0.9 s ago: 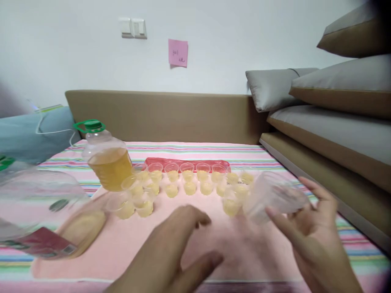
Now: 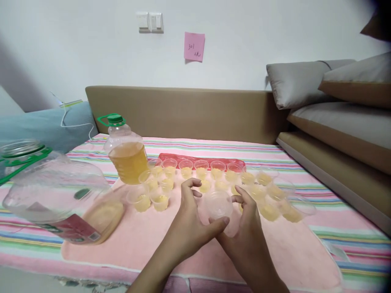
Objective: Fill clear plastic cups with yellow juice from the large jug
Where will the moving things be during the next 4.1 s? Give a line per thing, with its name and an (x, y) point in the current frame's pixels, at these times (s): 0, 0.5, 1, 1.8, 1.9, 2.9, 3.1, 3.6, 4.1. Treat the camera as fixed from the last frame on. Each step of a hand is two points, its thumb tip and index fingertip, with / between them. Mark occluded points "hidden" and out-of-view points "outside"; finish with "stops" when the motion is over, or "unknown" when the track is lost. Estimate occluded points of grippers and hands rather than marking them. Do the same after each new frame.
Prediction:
stack of clear plastic cups: (218, 211) (217, 210) (216, 212) (217, 212) (217, 212) (217, 211) (216, 210) (218, 214) (236, 202)
clear plastic cup: hidden hidden hidden hidden hidden hidden hidden (201, 198) (185, 187)
left hand: (224, 219)/(200, 186) (224, 214)/(198, 185) (221, 214)/(199, 185) (221, 212)/(197, 181) (221, 212)/(197, 181) (220, 210)/(199, 187) (217, 208)/(197, 185) (204, 198)/(185, 178) (179, 189)/(159, 171)
right hand: (216, 215)/(237, 188) (215, 213)/(235, 188) (219, 217)/(231, 190) (220, 215)/(231, 190) (220, 216)/(231, 191) (219, 214)/(231, 191) (218, 214)/(230, 191) (214, 219)/(226, 191) (233, 208)/(251, 191)

